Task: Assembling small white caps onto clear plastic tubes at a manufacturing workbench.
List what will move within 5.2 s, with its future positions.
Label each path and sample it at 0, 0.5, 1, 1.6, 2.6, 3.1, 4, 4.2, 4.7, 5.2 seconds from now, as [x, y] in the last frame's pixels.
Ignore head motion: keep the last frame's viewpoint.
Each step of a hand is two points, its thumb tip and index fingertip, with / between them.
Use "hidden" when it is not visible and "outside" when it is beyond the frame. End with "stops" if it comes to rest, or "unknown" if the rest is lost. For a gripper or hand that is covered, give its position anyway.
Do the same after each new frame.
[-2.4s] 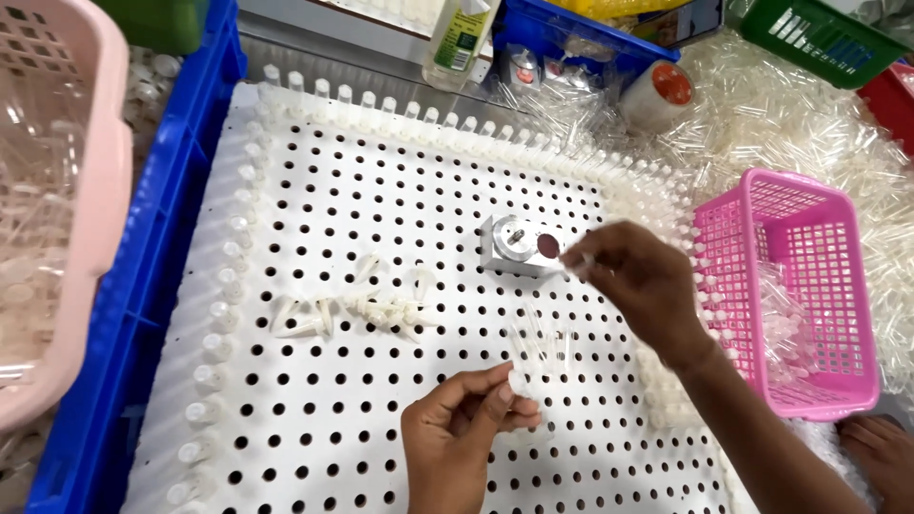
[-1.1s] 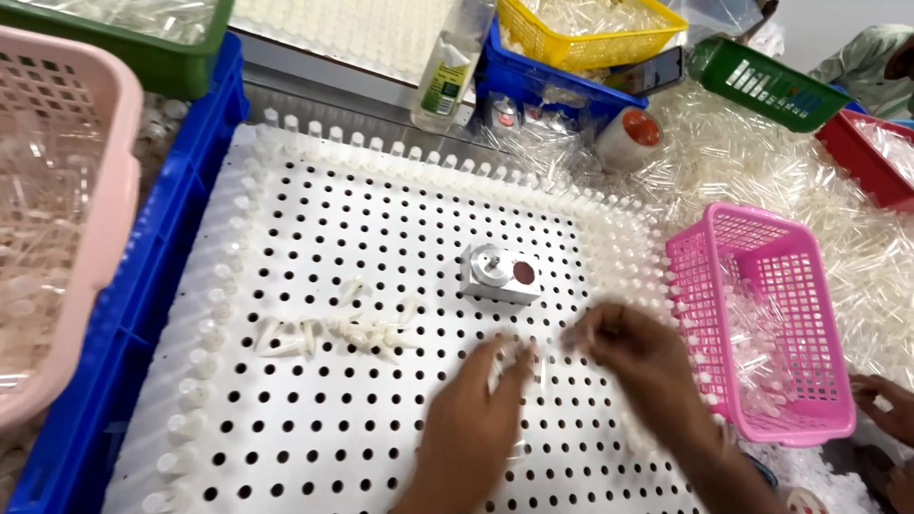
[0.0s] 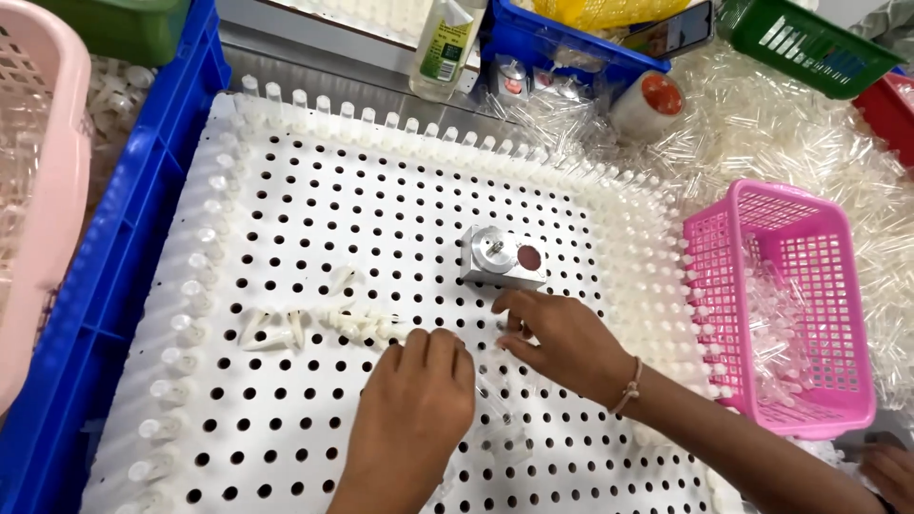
clear plastic tube: [511, 333] [547, 248] [535, 261] [532, 336] hidden hidden hidden hidden hidden hidden
small white cap: hidden hidden [486, 363] [504, 349] hidden hidden hidden hidden hidden hidden
clear plastic tube: hidden [502, 305] [502, 305] [502, 305] [502, 305] [520, 309] [553, 317] [558, 321] [573, 324] [564, 284]
left hand: [430, 393]/[443, 365] [438, 402]/[456, 373] [480, 359]/[491, 349] [493, 350]/[505, 342] [354, 278]/[365, 261] [345, 287]/[352, 264] [361, 342]/[373, 317] [364, 326]/[378, 302] [390, 320]/[408, 308] [458, 388]/[460, 378]
right hand: [506, 338]/[506, 311] [558, 256]/[546, 238] [539, 269]/[535, 249] [546, 341]/[537, 324] [571, 206]/[579, 185] [499, 329]/[501, 312] [552, 325]/[559, 316] [550, 331]/[550, 313] [568, 337]/[558, 325] [576, 299]/[572, 275]

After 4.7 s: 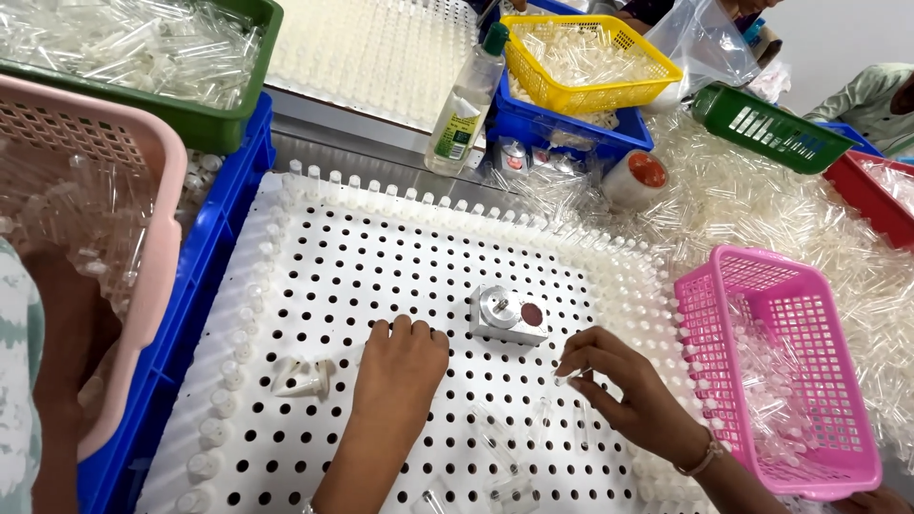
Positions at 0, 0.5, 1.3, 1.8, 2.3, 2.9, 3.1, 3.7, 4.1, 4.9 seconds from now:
clear plastic tube: [574, 376] [564, 339] [534, 311] [542, 393] [565, 403] [600, 249] [593, 253] hidden hidden hidden
small white cap: hidden hidden [515, 422] [516, 403] [538, 409] [602, 245] [594, 250] hidden hidden hidden
clear plastic tube: [586, 427] [586, 427] [586, 427] [586, 427] [586, 427] [586, 427] [586, 427] [586, 427] [580, 387] [567, 303]
left hand: [407, 374]/[422, 362] [470, 440]/[471, 429] [505, 436]/[517, 412] [506, 406]/[517, 399] [519, 425]/[528, 408] [394, 392]/[407, 367] [405, 394]/[420, 367] [426, 431]/[451, 383] [427, 459]/[439, 428] [448, 443]/[465, 421]
right hand: [571, 388]/[561, 377] [577, 353]/[571, 330] [539, 322]/[533, 304] [556, 395]/[550, 374] [566, 400]/[565, 390] [587, 255]/[591, 241] [581, 259]/[587, 246] [631, 208]/[644, 222] [575, 426]/[591, 399] [563, 318]/[561, 298]

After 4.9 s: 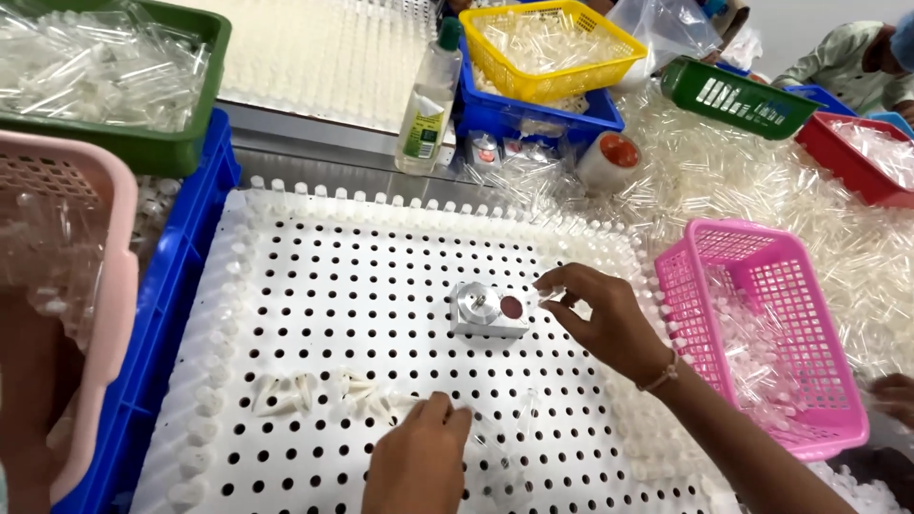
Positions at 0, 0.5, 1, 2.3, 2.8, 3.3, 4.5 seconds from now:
clear plastic tube: [547, 296] [520, 296] [524, 295] [507, 390] [532, 334] hidden hidden
small white cap: hidden [481, 428] [479, 428] [488, 404] [512, 346] hidden hidden
clear plastic tube: [527, 413] [527, 413] [527, 413] [527, 413] [527, 413] [527, 413] [545, 407]
left hand: [443, 447]/[458, 423] [471, 431]/[483, 413] [468, 432]/[479, 410] [478, 409]/[486, 397] [454, 401]/[468, 352] [367, 427]/[375, 416] [442, 431]/[446, 410]
right hand: [545, 311]/[541, 292] [524, 306]/[518, 288] [527, 308]/[522, 290] [518, 402]/[512, 378] [548, 335]/[548, 327] [565, 270]/[575, 247] [544, 417]/[550, 409]

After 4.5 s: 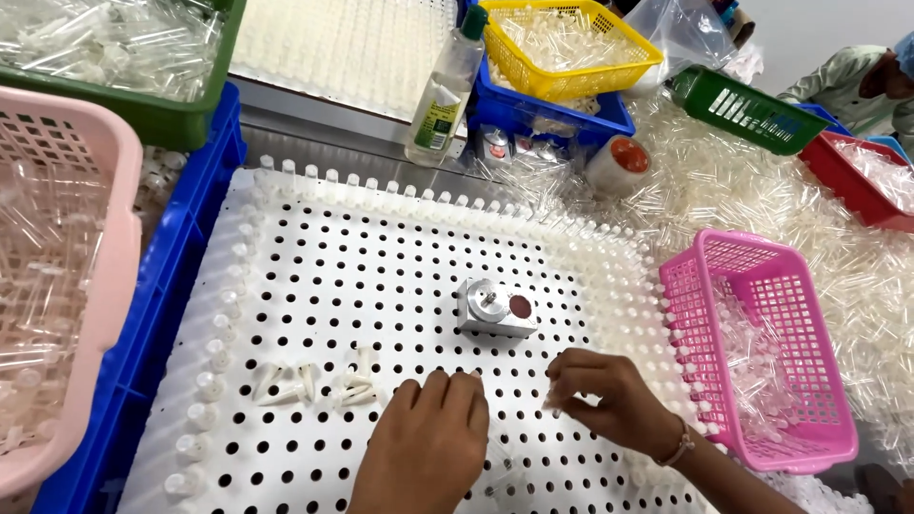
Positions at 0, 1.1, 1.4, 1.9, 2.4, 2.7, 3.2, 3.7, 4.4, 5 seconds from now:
clear plastic tube: [554, 401] [532, 310] [509, 388] [521, 408] [522, 398] [523, 357] [593, 265] hidden hidden hidden
small white cap: hidden [484, 417] [491, 404] [503, 420] [501, 408] [506, 363] hidden hidden hidden hidden
clear plastic tube: hidden hidden hidden hidden hidden hidden [482, 412] [504, 365] [535, 301] [528, 313]
left hand: [452, 421]/[456, 400] [480, 421]/[487, 405] [479, 405]/[489, 399] [491, 418]/[503, 412] [482, 419]/[486, 422] [453, 396]/[452, 361] [363, 376]/[372, 360] [390, 369]/[398, 341] [429, 422]/[440, 413] [475, 402]/[483, 392]
right hand: [552, 411]/[558, 404] [534, 323]/[531, 305] [533, 388]/[534, 370] [541, 401]/[547, 386] [528, 401]/[535, 392] [533, 349]/[536, 338] [581, 266]/[592, 251] [482, 407]/[490, 380] [546, 309]/[533, 294] [531, 327]/[526, 309]

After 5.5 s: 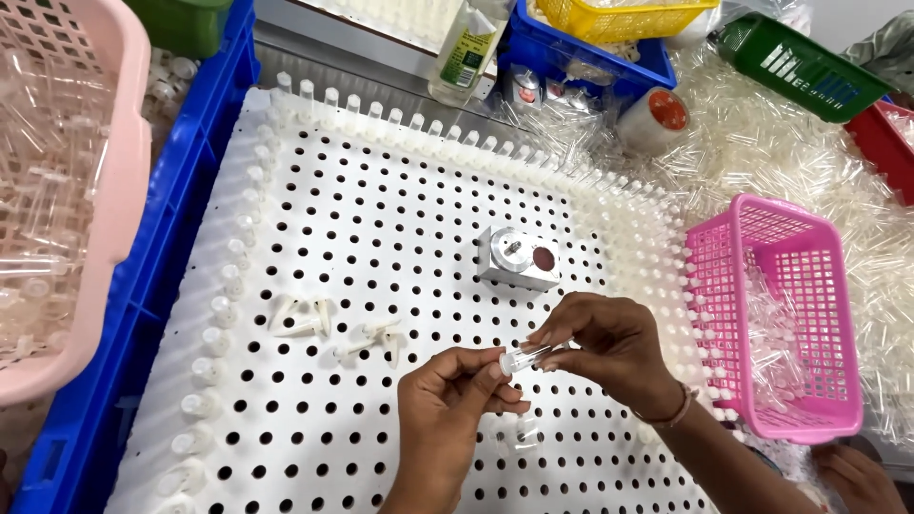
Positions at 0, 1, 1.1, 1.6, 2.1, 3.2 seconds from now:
clear plastic tube: hidden [510, 391] [510, 391] [550, 314] [563, 248] [557, 347]
left hand: [499, 364]/[510, 358] [387, 351]/[397, 324] [397, 349]/[407, 316] [442, 367]/[449, 355] [470, 371]/[482, 339] [517, 362]/[523, 354]
right hand: [548, 364]/[547, 343] [622, 230]/[630, 211] [607, 248]/[619, 224] [547, 332]/[541, 308] [565, 259]/[565, 234] [566, 355]/[568, 337]

